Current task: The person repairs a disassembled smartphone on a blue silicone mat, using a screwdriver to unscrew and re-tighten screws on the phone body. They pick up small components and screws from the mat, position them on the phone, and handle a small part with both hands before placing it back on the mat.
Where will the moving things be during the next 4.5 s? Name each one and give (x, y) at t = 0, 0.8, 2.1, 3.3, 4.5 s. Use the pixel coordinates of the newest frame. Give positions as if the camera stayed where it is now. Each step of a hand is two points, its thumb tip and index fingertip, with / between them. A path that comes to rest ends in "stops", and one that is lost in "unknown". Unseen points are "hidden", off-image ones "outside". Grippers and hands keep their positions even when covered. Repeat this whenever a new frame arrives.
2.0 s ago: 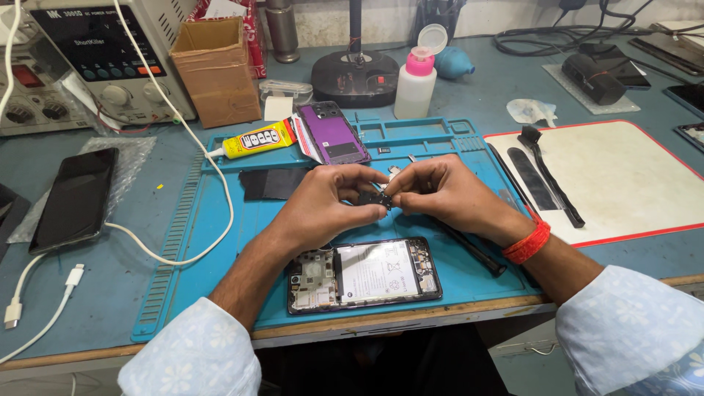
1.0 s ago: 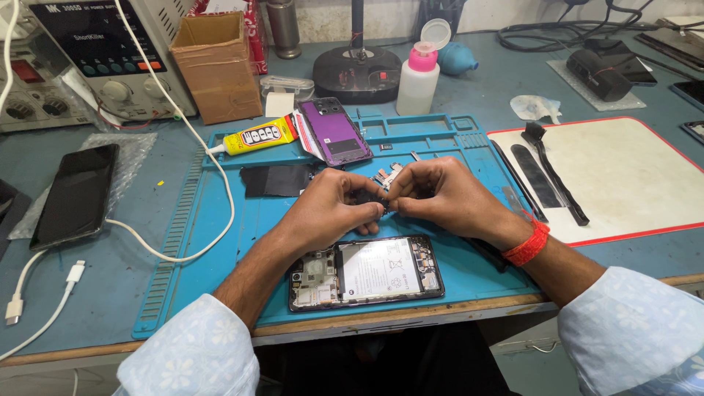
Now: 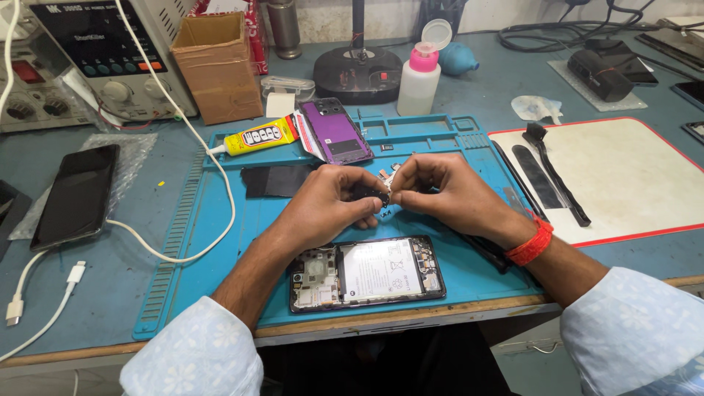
small black phone component: (380, 197) (381, 197) (384, 195) (377, 188) (385, 178)
left hand: (379, 204)/(387, 194) (382, 202)/(381, 193) (381, 200)/(382, 190) (378, 190)/(375, 173) (380, 185)/(388, 179)
right hand: (396, 199)/(396, 195) (399, 200)/(398, 185) (395, 201)/(389, 192) (396, 200)/(384, 179) (397, 184)/(396, 181)

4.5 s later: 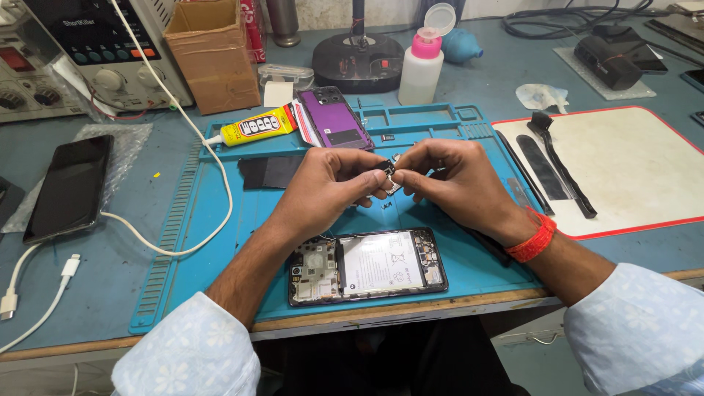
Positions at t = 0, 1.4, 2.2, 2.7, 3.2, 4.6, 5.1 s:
small black phone component: (386, 169) (385, 174) (386, 177) (389, 176) (395, 175) (399, 173) (401, 173)
left hand: (381, 176)/(389, 170) (381, 178)/(385, 173) (385, 186)/(388, 185) (389, 183)/(390, 175) (394, 189)/(401, 171) (397, 195)/(406, 160) (399, 197)/(411, 167)
right hand: (398, 175)/(397, 172) (399, 183)/(400, 171) (398, 191)/(399, 182) (398, 182)/(400, 171) (403, 174)/(406, 164) (410, 164)/(411, 162) (410, 163)/(410, 164)

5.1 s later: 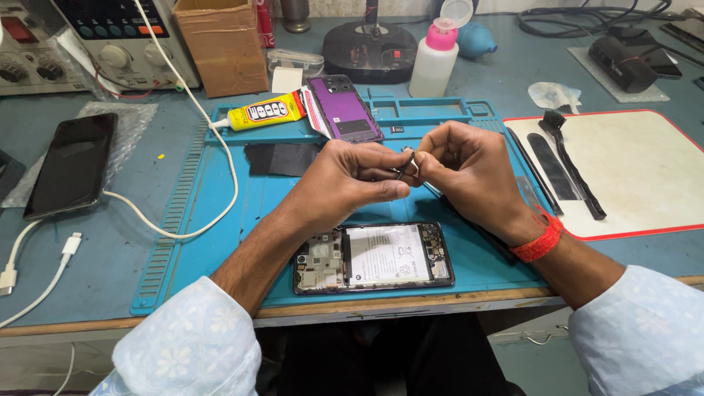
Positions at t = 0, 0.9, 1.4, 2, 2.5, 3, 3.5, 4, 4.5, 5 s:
small black phone component: (408, 167) (406, 171) (403, 174) (398, 180) (397, 173) (397, 175) (399, 173) (375, 141) (377, 143) (391, 160)
left hand: (405, 191)/(418, 161) (406, 192)/(417, 157) (403, 196)/(413, 157) (404, 201)/(415, 160) (402, 194)/(413, 156) (404, 200)/(414, 165) (404, 190)/(414, 157) (373, 153)/(375, 132) (369, 156)/(376, 127) (384, 177)/(386, 126)
right hand: (417, 157)/(417, 159) (416, 159)/(416, 161) (414, 161)/(412, 163) (410, 175)/(408, 175) (414, 168)/(410, 156) (413, 171)/(410, 164) (413, 172)/(414, 167) (406, 198)/(406, 187) (407, 183)/(404, 171) (408, 173)/(402, 142)

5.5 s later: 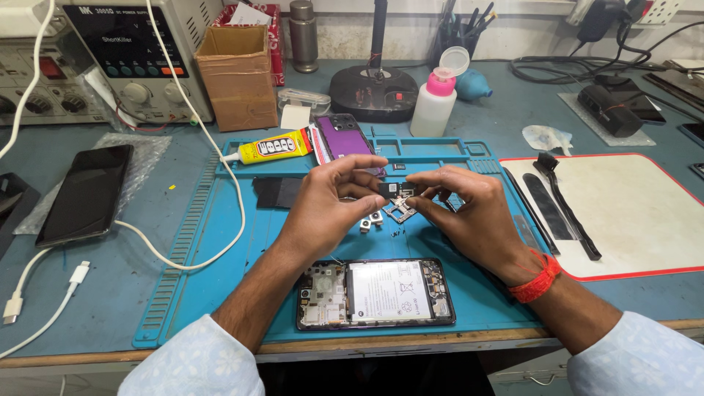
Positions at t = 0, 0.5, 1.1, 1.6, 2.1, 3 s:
small black phone component: (396, 189) (393, 192) (394, 200) (402, 193) (402, 197) (386, 207)
left hand: (382, 204)/(386, 163) (376, 200)/(384, 178) (487, 314)/(513, 292) unknown
right hand: (411, 206)/(407, 180) (409, 211)/(405, 180) (410, 211)/(407, 198) (421, 205)/(418, 190) (423, 208)/(418, 195) (403, 214)/(401, 206)

